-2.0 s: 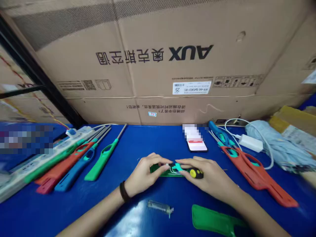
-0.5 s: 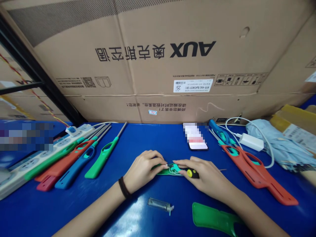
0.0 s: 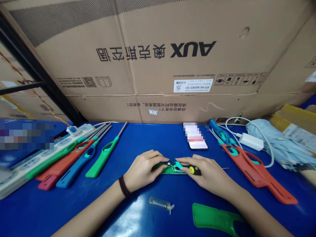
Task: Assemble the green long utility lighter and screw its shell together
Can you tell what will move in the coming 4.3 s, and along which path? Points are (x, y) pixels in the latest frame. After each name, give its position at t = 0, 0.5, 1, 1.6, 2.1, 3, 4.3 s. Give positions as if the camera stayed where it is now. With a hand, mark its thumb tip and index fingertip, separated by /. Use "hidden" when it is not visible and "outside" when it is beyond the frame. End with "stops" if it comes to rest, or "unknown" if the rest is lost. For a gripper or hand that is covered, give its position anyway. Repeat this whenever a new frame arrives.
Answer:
black and yellow screwdriver: (196, 170) (194, 172) (193, 173) (195, 173) (198, 170) (195, 172) (194, 179)
left hand: (166, 165)/(170, 161) (165, 168)/(170, 168) (167, 169)/(170, 169) (166, 169)/(173, 172) (166, 168)/(173, 170) (167, 169)/(170, 172) (164, 170)/(163, 168)
right hand: (185, 169)/(176, 159) (184, 172)/(174, 162) (182, 172)/(173, 164) (185, 172)/(175, 164) (189, 168)/(185, 171) (190, 170)/(184, 172) (184, 178)/(174, 172)

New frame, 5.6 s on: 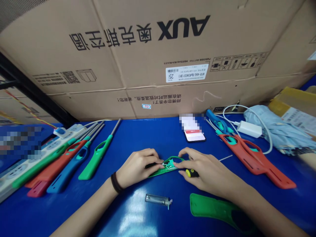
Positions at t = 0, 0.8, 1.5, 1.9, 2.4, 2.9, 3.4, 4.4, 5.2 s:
open green utility lighter body: (169, 165) (172, 164) (173, 163) stops
black and yellow screwdriver: (193, 173) (191, 171) (193, 166) (193, 166) (192, 165) (192, 167) (203, 159) (201, 155) (199, 163)
left hand: (162, 167)/(164, 164) (171, 175)/(171, 169) (169, 168)/(170, 168) (170, 167)/(170, 168) (169, 167)/(170, 169) (169, 170)/(172, 169) (167, 168)/(170, 168) stops
right hand: (184, 170)/(175, 168) (189, 172)/(173, 168) (186, 165)/(183, 168) (187, 166)/(184, 169) (186, 163)/(182, 166) (190, 165)/(184, 168) (198, 168)/(196, 163) (192, 160)/(189, 160) (196, 165)/(190, 168)

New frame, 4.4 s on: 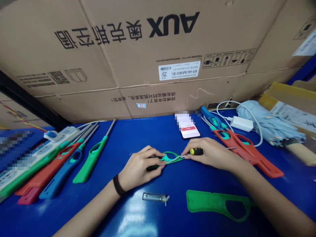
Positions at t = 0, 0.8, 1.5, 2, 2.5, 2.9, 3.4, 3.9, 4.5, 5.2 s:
open green utility lighter body: (170, 158) (170, 159) (170, 159) (170, 159) (170, 159) (170, 159) (170, 160) (168, 159) (167, 160) (153, 159)
black and yellow screwdriver: (197, 151) (194, 159) (195, 159) (196, 156) (194, 155) (190, 149) (182, 145) (185, 147) (199, 169) (167, 159)
clear lighter fuel tank: (156, 197) (156, 197) (156, 197) (156, 197) (156, 197) (156, 197) (156, 197) (156, 197) (156, 197) (143, 163)
left hand: (163, 166)/(167, 166) (163, 166)/(166, 166) (162, 169)/(166, 163) (163, 170)/(164, 165) (163, 166)/(168, 157) (163, 166)/(168, 156) (164, 167)/(167, 156) (163, 165)/(166, 152) (155, 167)/(158, 160) (141, 169)/(142, 165)
right hand: (187, 156)/(185, 156) (192, 161)/(187, 165) (190, 159)/(181, 161) (188, 158)/(184, 160) (183, 159)/(184, 161) (182, 163)/(183, 160) (182, 167)/(183, 160) (182, 167)/(179, 156) (188, 174)/(188, 174) (164, 166)/(160, 163)

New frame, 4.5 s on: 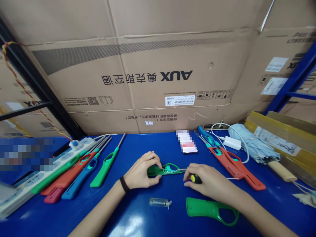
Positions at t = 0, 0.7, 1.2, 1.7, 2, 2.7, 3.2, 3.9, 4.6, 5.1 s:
open green utility lighter body: (170, 170) (159, 169) (162, 171) (164, 170) (165, 170) (162, 171) stops
black and yellow screwdriver: (197, 179) (170, 170) (174, 173) (177, 169) (176, 170) (174, 172) (169, 177) (171, 173) (169, 168) (172, 165)
clear lighter fuel tank: (160, 202) (151, 171) (156, 174) (156, 173) (157, 174) (155, 174) (155, 175) (153, 173) (154, 175) (156, 174)
left hand: (160, 176)/(163, 170) (149, 176)/(150, 173) (154, 176)/(154, 173) (157, 176)/(156, 172) (156, 174)/(156, 173) (155, 175)/(157, 174) (155, 175)/(157, 174) (149, 174)/(152, 172) (152, 176)/(154, 174) (154, 176)/(156, 172)
right hand: (187, 183)/(188, 183) (167, 176)/(164, 173) (170, 174)/(167, 176) (173, 170)/(171, 172) (172, 171)/(169, 172) (171, 174)/(167, 176) (173, 175)/(171, 179) (171, 174)/(169, 177) (168, 177)/(167, 176) (168, 172)/(167, 175)

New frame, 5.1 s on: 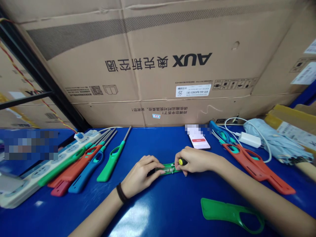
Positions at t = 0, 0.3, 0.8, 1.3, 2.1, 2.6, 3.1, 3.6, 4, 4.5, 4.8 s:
black and yellow screwdriver: (183, 161) (186, 164) (189, 165) (188, 166) (188, 165) (188, 165) (188, 166) stops

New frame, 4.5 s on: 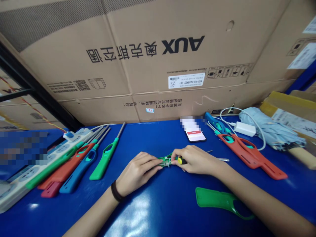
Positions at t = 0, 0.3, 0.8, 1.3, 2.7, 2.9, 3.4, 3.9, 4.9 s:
left hand: (160, 169)/(164, 163) (160, 168)/(165, 164) (161, 169)/(165, 164) (160, 168)/(165, 162) (158, 163)/(163, 159) (158, 165)/(162, 159) (159, 166)/(162, 160) (159, 166)/(163, 161) (159, 161)/(161, 156)
right hand: (174, 163)/(173, 162) (175, 162)/(173, 162) (174, 162)/(172, 162) (173, 162)/(172, 162) (173, 163)/(172, 161) (173, 161)/(171, 161) (172, 161)/(171, 163) (173, 161)/(171, 164) (172, 160)/(169, 155)

